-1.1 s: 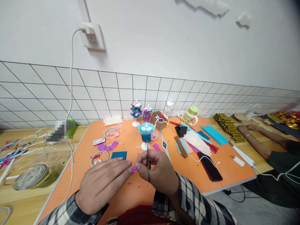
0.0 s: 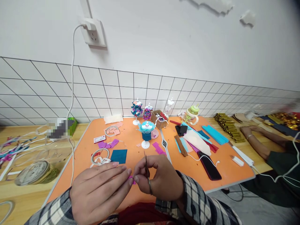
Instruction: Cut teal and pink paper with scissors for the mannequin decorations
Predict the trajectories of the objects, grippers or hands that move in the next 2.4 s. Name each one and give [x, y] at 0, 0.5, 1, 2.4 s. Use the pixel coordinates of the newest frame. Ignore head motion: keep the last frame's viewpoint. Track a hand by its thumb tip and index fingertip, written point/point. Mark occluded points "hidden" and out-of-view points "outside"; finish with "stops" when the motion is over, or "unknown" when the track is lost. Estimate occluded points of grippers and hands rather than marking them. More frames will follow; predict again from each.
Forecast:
small metal scissors: [147, 173] [145, 184] [139, 180] [140, 178]
small pink paper piece: [132, 179] [129, 183] [130, 178] [130, 174]
left hand: [120, 189]/[131, 182] [111, 189]/[127, 184] [112, 188]/[128, 182] [114, 185]/[128, 178]
right hand: [136, 180]/[133, 179] [140, 192]/[145, 182] [137, 189]/[148, 185] [136, 189]/[147, 186]

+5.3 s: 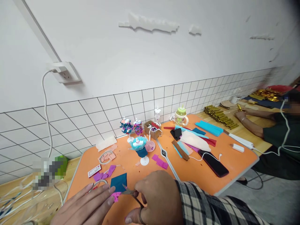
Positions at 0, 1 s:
small metal scissors: [133, 193] [136, 182]
right hand: outside/[135, 199] [127, 197]/[123, 189]

